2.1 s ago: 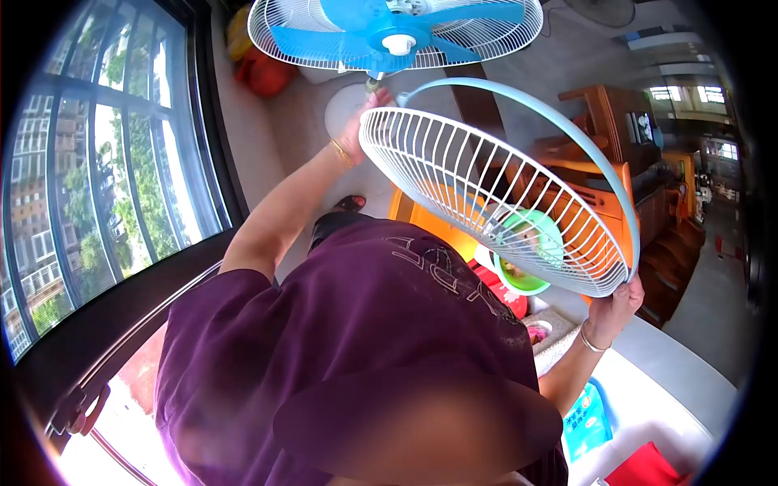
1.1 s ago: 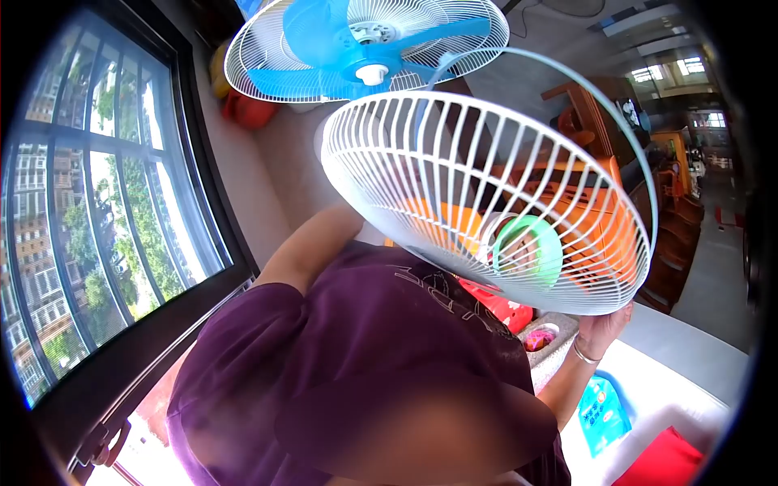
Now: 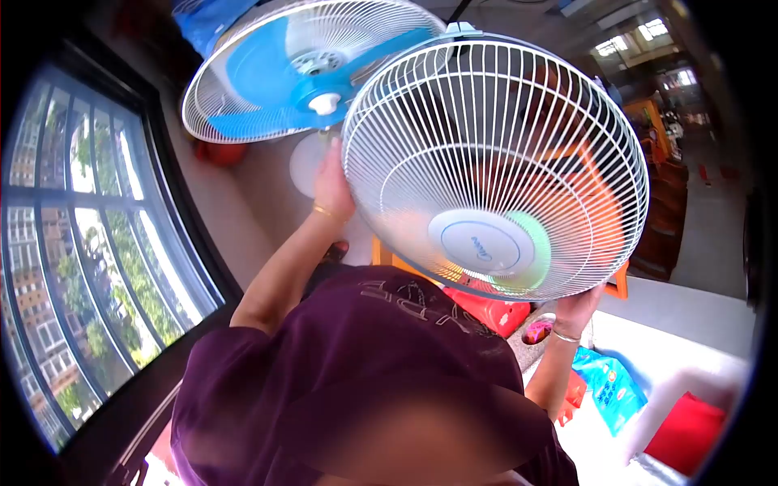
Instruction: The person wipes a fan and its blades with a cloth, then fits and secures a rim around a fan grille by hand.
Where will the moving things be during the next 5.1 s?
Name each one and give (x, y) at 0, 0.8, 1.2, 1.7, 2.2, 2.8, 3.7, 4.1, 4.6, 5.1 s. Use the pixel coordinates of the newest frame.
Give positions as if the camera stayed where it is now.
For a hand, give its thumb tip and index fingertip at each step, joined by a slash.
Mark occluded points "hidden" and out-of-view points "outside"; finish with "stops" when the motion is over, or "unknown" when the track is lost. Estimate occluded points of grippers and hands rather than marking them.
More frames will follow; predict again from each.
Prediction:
white wire fan grille: (490, 188) (487, 211) (477, 255) (467, 273) (492, 278) (475, 268) (449, 273) (439, 279) (432, 286) (430, 290)
light blue plastic grille rim: (495, 164) (502, 173) (493, 225) (480, 258) (499, 269) (474, 269) (448, 274) (440, 279) (433, 286) (430, 290)
left hand: (333, 141)/(357, 139) (317, 149)/(341, 150) (361, 184)/(358, 194) (419, 194)/(412, 203) (486, 268)/(482, 247) (475, 306)/(476, 286) (447, 310)/(452, 291) (413, 192)/(394, 185) (391, 216)/(387, 216) (378, 233)/(375, 233)
right hand: (608, 276)/(598, 251) (611, 268)/(596, 243) (575, 274)/(564, 262) (536, 316)/(533, 308) (577, 343)/(560, 313) (477, 328)/(475, 321) (442, 330)/(444, 326) (437, 331)/(446, 330) (441, 337)/(450, 337) (443, 339)/(450, 337)

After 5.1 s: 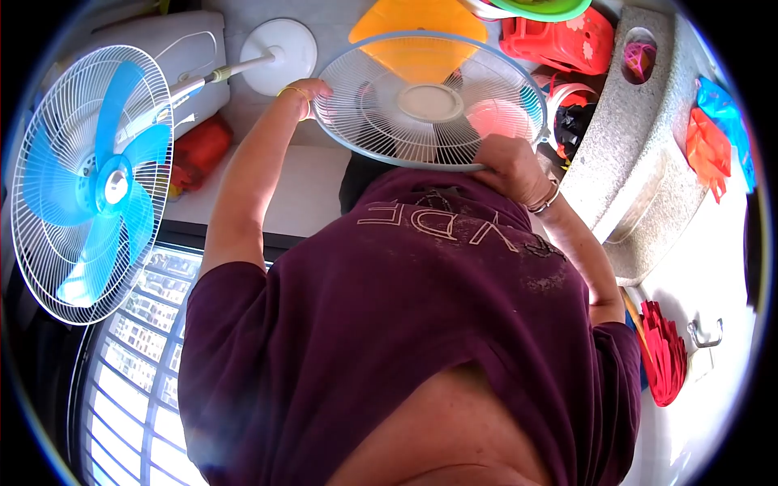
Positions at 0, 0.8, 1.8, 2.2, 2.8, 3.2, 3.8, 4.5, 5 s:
white wire fan grille: (429, 101) (435, 75) (443, 54) (451, 51) (471, 40) (471, 44) (478, 43) (474, 39) (469, 36)
light blue plastic grille rim: (429, 101) (434, 77) (441, 58) (448, 57) (463, 41) (461, 45) (470, 42) (467, 40) (461, 37)
left hand: (329, 91)/(331, 90) (316, 76)/(316, 53) (298, 46)/(302, 14) (299, 39)/(303, 4) (304, 19)/outside (302, 19)/outside (306, 10)/outside (298, 7)/outside outside
right hand: (478, 173)/(485, 164) (512, 166)/(502, 140) outside/(557, 1) outside outside outside outside outside outside

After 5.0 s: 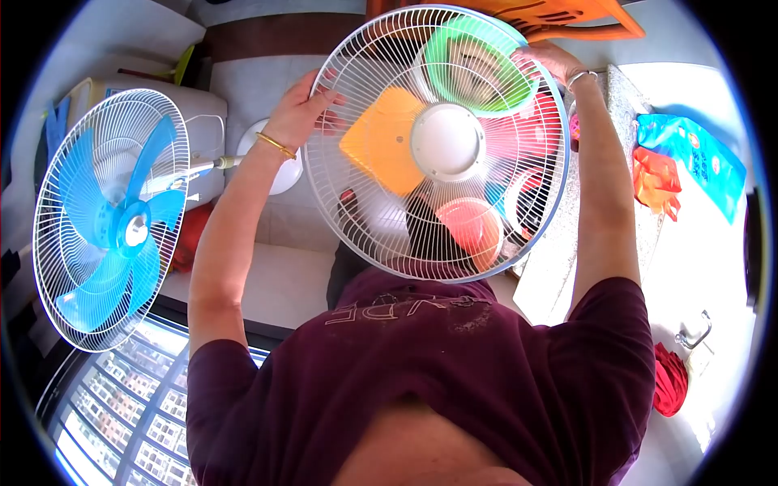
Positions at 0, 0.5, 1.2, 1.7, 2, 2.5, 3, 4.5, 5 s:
white wire fan grille: (442, 142) (438, 141) (431, 150) (428, 151) stops
light blue plastic grille rim: (436, 143) (431, 142) (420, 153) stops
left hand: (331, 92)/(335, 76) (329, 96)/(331, 79) (321, 82)/(325, 75) (368, 42)/(373, 39) (365, 45)/(369, 45) (354, 44)/(361, 47) (355, 39)/(360, 38) (354, 38)/(360, 40) (352, 30)/(365, 17)
right hand: (515, 45)/(512, 53) (482, 27)/(486, 31) (472, 32)/(479, 43) (468, 32)/(473, 37) (477, 36)/(475, 38) (480, 44)/(475, 40) (489, 40)/(483, 36) (513, 52)/(505, 52) (510, 51)/(500, 50)

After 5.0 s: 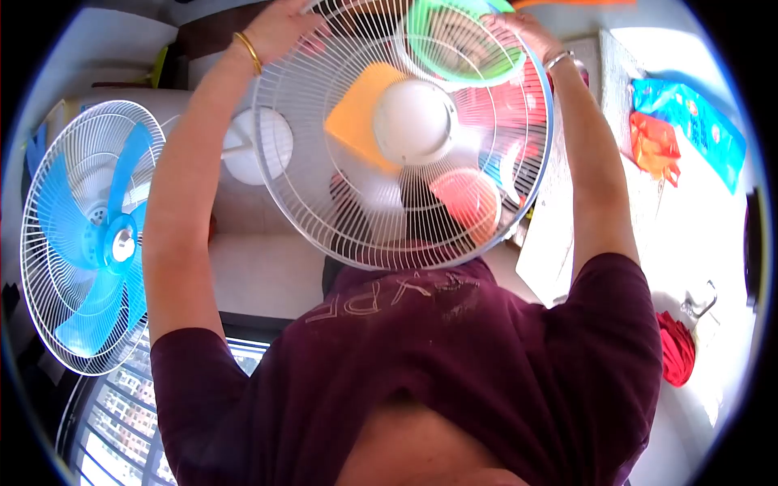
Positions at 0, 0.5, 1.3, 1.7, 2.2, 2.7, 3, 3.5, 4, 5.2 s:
white wire fan grille: (411, 123) (405, 122) (402, 112) (396, 107) (394, 106) (401, 107) (402, 113) (404, 115) (403, 115) (399, 109)
light blue plastic grille rim: (404, 124) (399, 127) (397, 116) (392, 114) (389, 108) (395, 107) (395, 112) stops
left hand: (321, 7)/outside (313, 14)/outside (303, 10)/(316, 1) (291, 12)/(303, 2) (289, 18)/outside (290, 20)/outside (292, 21)/outside (300, 20)/outside (306, 15)/(316, 9) (297, 10)/(309, 7)
right hand: (496, 17)/(485, 17) (525, 47)/(514, 50) (536, 64)/(524, 66) (522, 48)/(519, 56) (514, 41)/(511, 50) (495, 7)/(493, 14) (498, 19)/(491, 20) (503, 25)/(495, 24) (515, 41)/(502, 36) (536, 79)/(530, 83)

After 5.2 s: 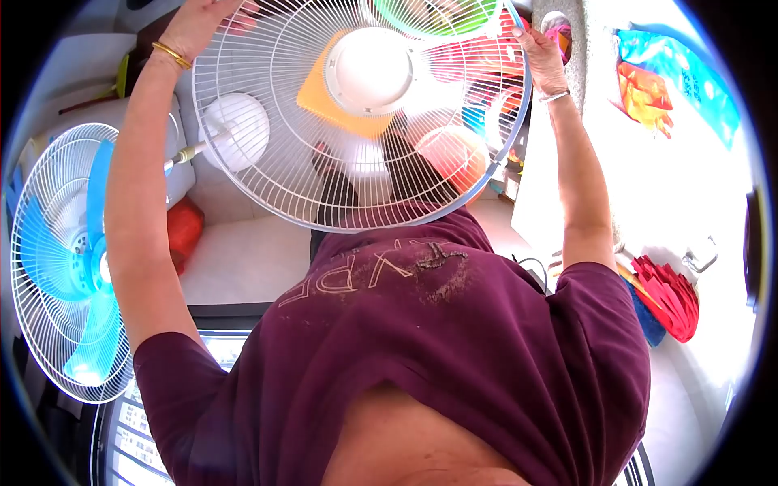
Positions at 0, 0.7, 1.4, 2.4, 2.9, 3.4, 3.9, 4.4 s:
white wire fan grille: (367, 74) (358, 80) (354, 65) (349, 63) (376, 68) (389, 93) (408, 45) (431, 83)
light blue plastic grille rim: (362, 80) (356, 85) (350, 70) (342, 61) (373, 61) (411, 49) (399, 34) (418, 72)
left hand: outside (224, 4)/outside (209, 9)/outside (199, 25)/outside (219, 24)/outside (279, 25)/outside outside (265, 9)/outside
right hand: (514, 30)/(508, 33) (512, 87)/(503, 102) (515, 54)/(502, 61) outside (538, 3)/outside (567, 18)/(555, 3) outside outside

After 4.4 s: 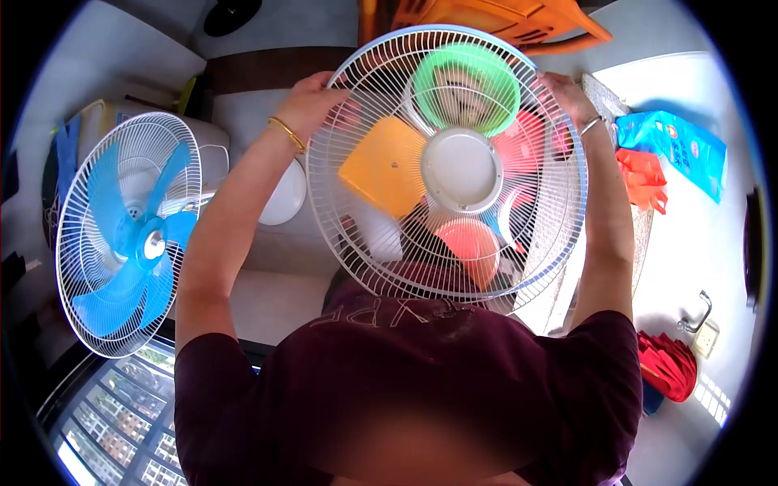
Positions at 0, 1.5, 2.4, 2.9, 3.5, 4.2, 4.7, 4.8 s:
white wire fan grille: (455, 170) (426, 153) (430, 171) (425, 161) (426, 169) (418, 180) (445, 194) (448, 193)
light blue plastic grille rim: (446, 160) (415, 143) (415, 167) (413, 155) (415, 167) (408, 181) (438, 194) (443, 194)
left hand: (349, 88)/(352, 81) (253, 74)/(271, 89) (250, 154)/(271, 160) (250, 119)/(271, 123) (258, 133)/(280, 151) (262, 188)/(276, 185) (306, 203)/(321, 203) (313, 207)/(328, 206)
right hand: (538, 71)/(535, 76) (513, 16)/(517, 38) (520, 37)/(527, 54) (514, 51)/(512, 26) (508, 56)/(500, 44) (480, 58)/(473, 51) (499, 93)/(492, 83) (493, 96)/(487, 87)

